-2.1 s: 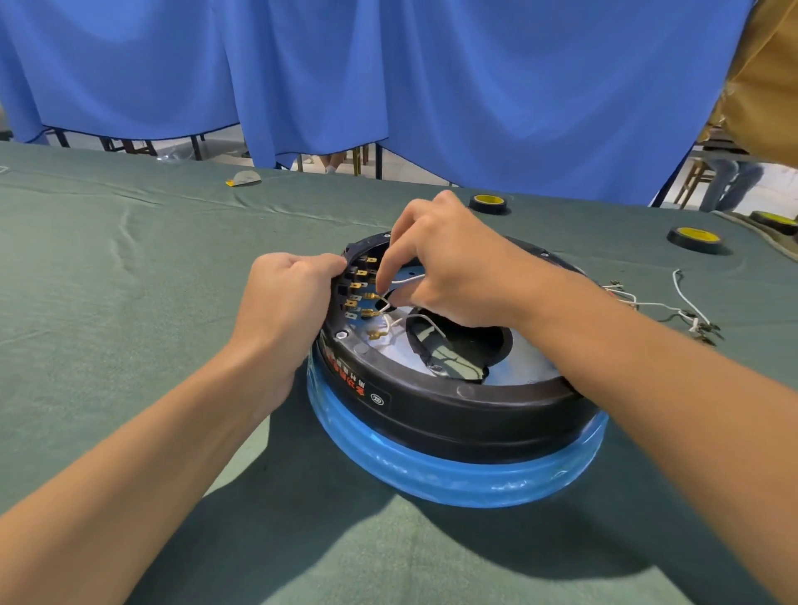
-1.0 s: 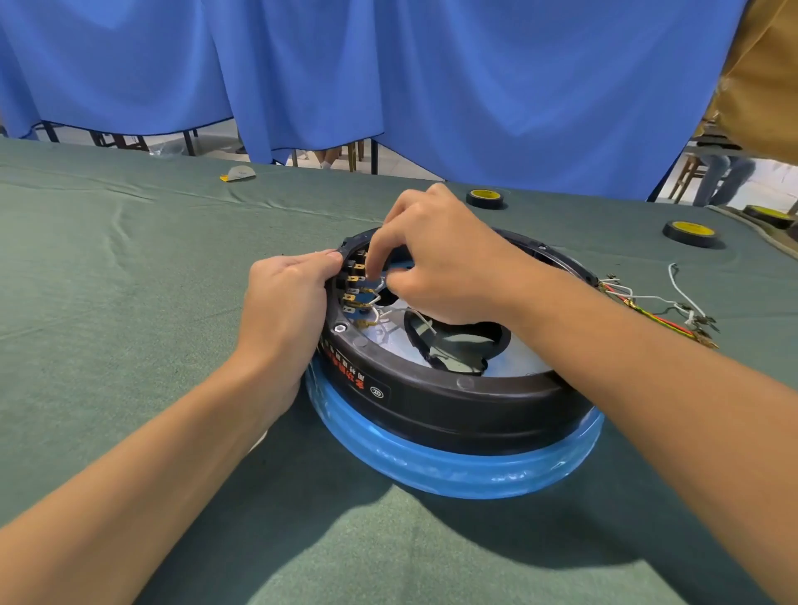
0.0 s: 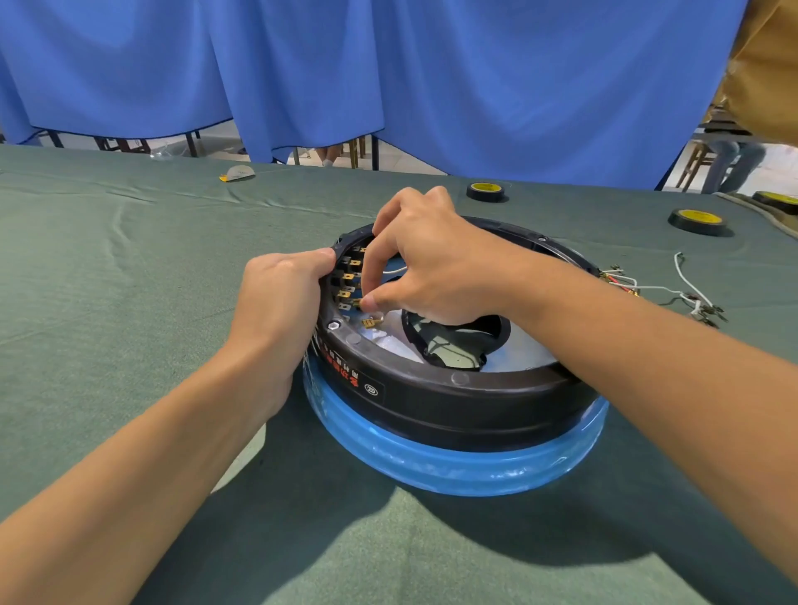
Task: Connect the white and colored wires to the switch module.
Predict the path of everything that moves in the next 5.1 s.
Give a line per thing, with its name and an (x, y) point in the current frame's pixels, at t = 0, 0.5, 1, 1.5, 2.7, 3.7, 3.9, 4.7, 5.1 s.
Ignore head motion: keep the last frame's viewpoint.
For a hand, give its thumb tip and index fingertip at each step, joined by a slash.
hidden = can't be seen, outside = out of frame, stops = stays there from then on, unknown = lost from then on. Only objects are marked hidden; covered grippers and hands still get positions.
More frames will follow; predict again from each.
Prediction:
left hand: (332, 259)/(349, 278) (333, 258)/(349, 267) (335, 261)/(352, 275) (334, 259)/(356, 271) (335, 256)/(348, 265) (338, 264)/(347, 286) (338, 263)/(348, 272) (335, 259)/(348, 272) (341, 259)/(346, 262)
right hand: (347, 303)/(358, 302) (350, 301)/(360, 300) (349, 296)/(356, 297) (345, 299)/(348, 298) (369, 276)/(354, 280) (354, 321)/(344, 331) (363, 318)/(351, 331) (361, 319)/(350, 327) (359, 313)/(355, 328)

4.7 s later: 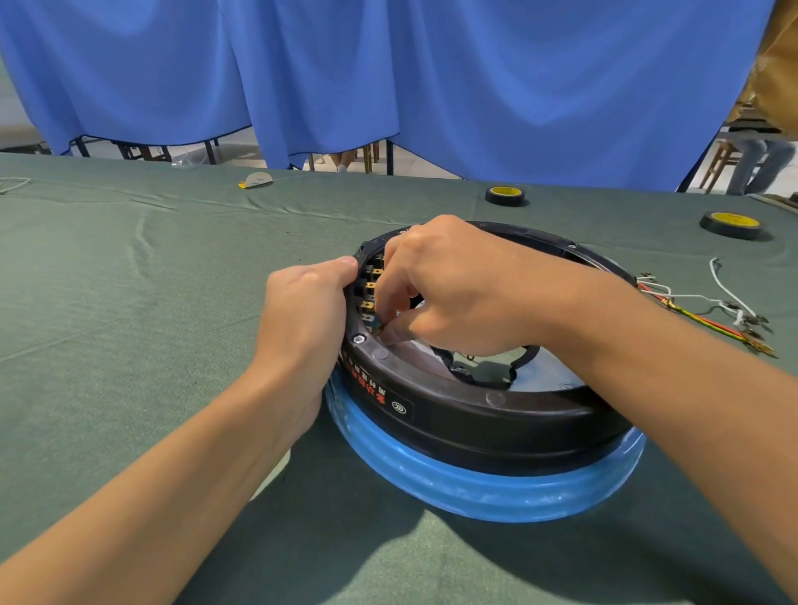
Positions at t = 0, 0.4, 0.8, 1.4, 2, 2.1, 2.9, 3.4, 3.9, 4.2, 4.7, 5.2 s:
white wire with brass terminals: (385, 332) hidden hidden hidden (394, 314) (394, 317) (389, 313) (405, 301) (427, 285) stops
branched white wire with brass terminals: (693, 297) (693, 297) (693, 297) (693, 297) (693, 297) (693, 297) (693, 297) (693, 297) (693, 297) (693, 297) (693, 297) (730, 315)
left hand: (357, 268)/(370, 281) (364, 268)/(369, 270) (321, 254)/(320, 203) (328, 269)/(327, 206) (303, 237)/(332, 206) (331, 247)/(358, 227) (350, 245)/(364, 288) (345, 252)/(348, 309) (346, 256)/(375, 257) (396, 259)/(423, 245) (604, 238)/(586, 272) (708, 302)/(666, 318)
right hand: (385, 330)/(373, 338) (382, 324)/(378, 339) (378, 324)/(379, 335) (376, 320)/(382, 329) (403, 292)/(383, 304) (385, 309)/(374, 313) (370, 285)/(374, 301) (403, 282)/(408, 288) (408, 241)/(415, 257) (621, 241)/(613, 255) (701, 309)/(671, 306) (754, 325)/(698, 306)

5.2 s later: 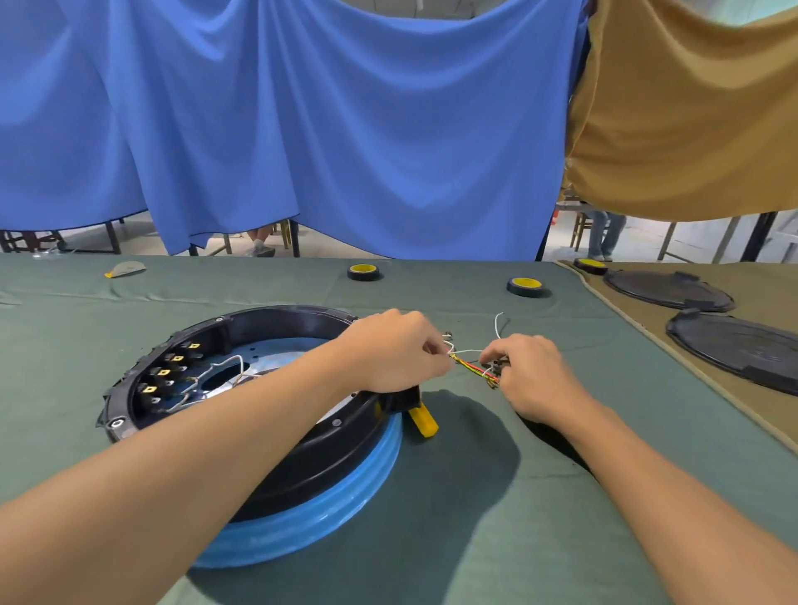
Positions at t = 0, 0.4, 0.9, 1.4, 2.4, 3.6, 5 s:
round black and blue appliance base: (259, 434) (259, 434) (259, 434) (259, 434) (259, 434) (259, 434) (282, 432)
branched white wire with brass terminals: (486, 362) (496, 345) (522, 311) (484, 298) (420, 257) (236, 261) (224, 393)
short white wire: (499, 324) (473, 322) (486, 286) hidden hidden (501, 359) (501, 359)
left hand: (446, 356)/(430, 371) (440, 340)/(434, 365) (422, 324)/(431, 340) (466, 295)/(438, 255) (427, 238)/(415, 268) (211, 281)/(208, 273) (176, 324)/(189, 323)
right hand: (508, 367)/(478, 356) (502, 344)/(490, 343) (509, 304)/(501, 302) (481, 305)/(472, 306) (424, 284)/(421, 268) (259, 231)/(272, 268) (207, 362)/(209, 378)

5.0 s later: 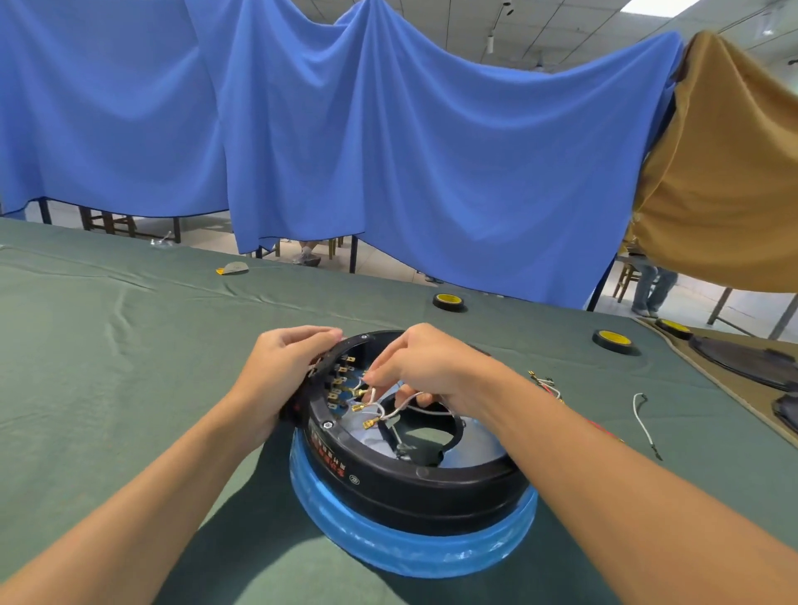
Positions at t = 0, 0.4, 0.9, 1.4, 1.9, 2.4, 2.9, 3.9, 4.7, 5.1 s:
branched white wire with brass terminals: (393, 409) (383, 406) (372, 401) (373, 400) (375, 396) (375, 403) (364, 404) (365, 397) stops
left hand: (340, 337)/(347, 337) (338, 356)/(346, 341) (338, 358)/(355, 368) (336, 355)/(353, 374) (335, 354)/(345, 371) (335, 354)/(350, 375) (335, 354)/(346, 370) (327, 355)/(344, 374) stops
right hand: (367, 376)/(367, 391) (358, 365)/(358, 377) (367, 369)/(360, 376) (364, 371)/(360, 373) (362, 368)/(357, 370) (346, 388)/(342, 381) (344, 380)/(354, 383) (347, 371)/(348, 375) (355, 365)/(357, 361) (368, 367)/(362, 359)

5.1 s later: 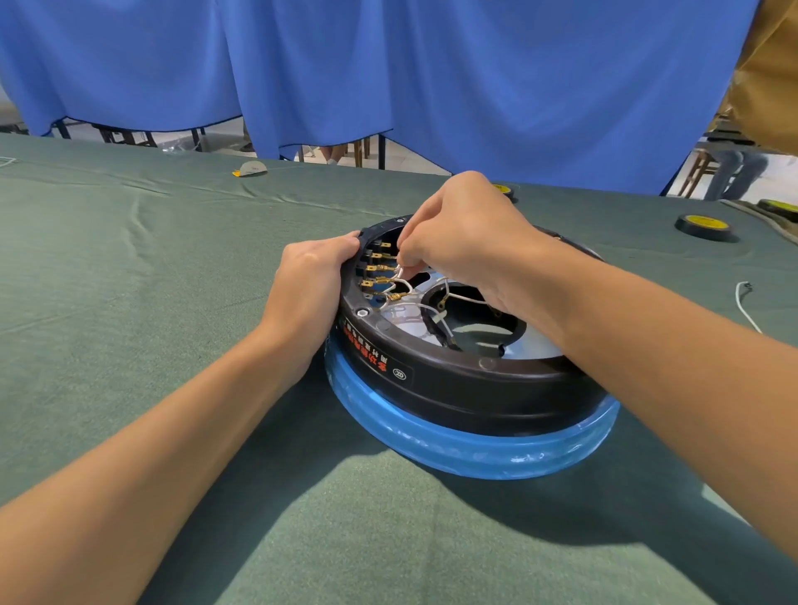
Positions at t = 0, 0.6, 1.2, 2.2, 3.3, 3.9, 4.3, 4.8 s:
branched white wire with brass terminals: (407, 283) (396, 281) (394, 297) (401, 295) (391, 295) (385, 290) (382, 298) (386, 298)
right hand: (406, 253)/(398, 245) (400, 248)/(390, 260) (366, 280)/(372, 278) (382, 277)/(388, 283) (376, 268)/(389, 279) (376, 260)/(382, 269) (364, 287)/(373, 293) (375, 294)/(383, 296)

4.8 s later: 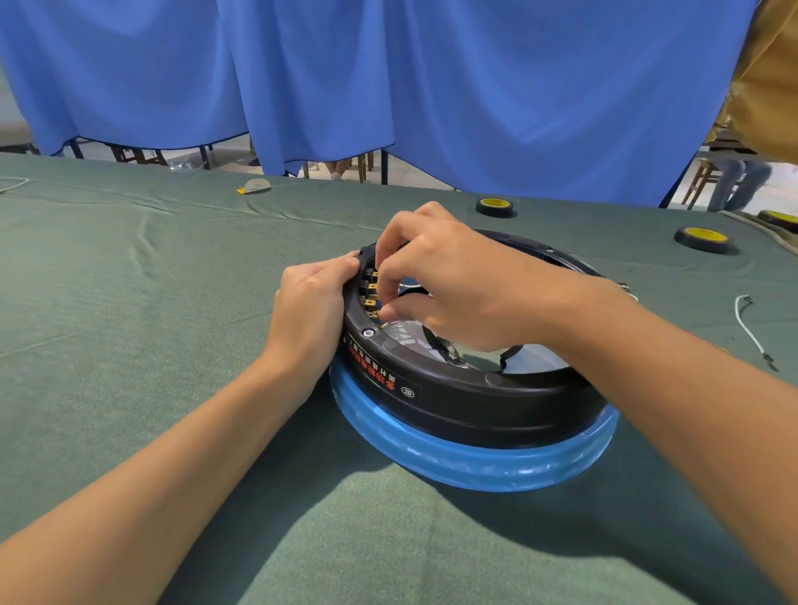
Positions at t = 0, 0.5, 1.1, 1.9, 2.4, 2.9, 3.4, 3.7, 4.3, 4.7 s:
branched white wire with brass terminals: (383, 317) (387, 316) (380, 316) (379, 317) (384, 316) (383, 318) (386, 314) (431, 313) (405, 305) (404, 302)
left hand: (360, 256)/(371, 287) (362, 258)/(378, 288) (363, 258)/(389, 284) (361, 258)/(384, 288) (341, 313)/(380, 268) (340, 312)/(372, 241) (341, 300)/(374, 249) (388, 257)/(405, 245) (358, 276)/(360, 203) (359, 272)/(341, 185)
right hand: (371, 313)/(380, 314) (373, 314)/(383, 314) (365, 310)/(386, 314) (369, 315)/(376, 322) (370, 313)/(377, 317) (374, 310)/(380, 324) (374, 312)/(375, 319) (423, 238)/(415, 258) (398, 285)/(406, 288) (396, 279)/(407, 291)

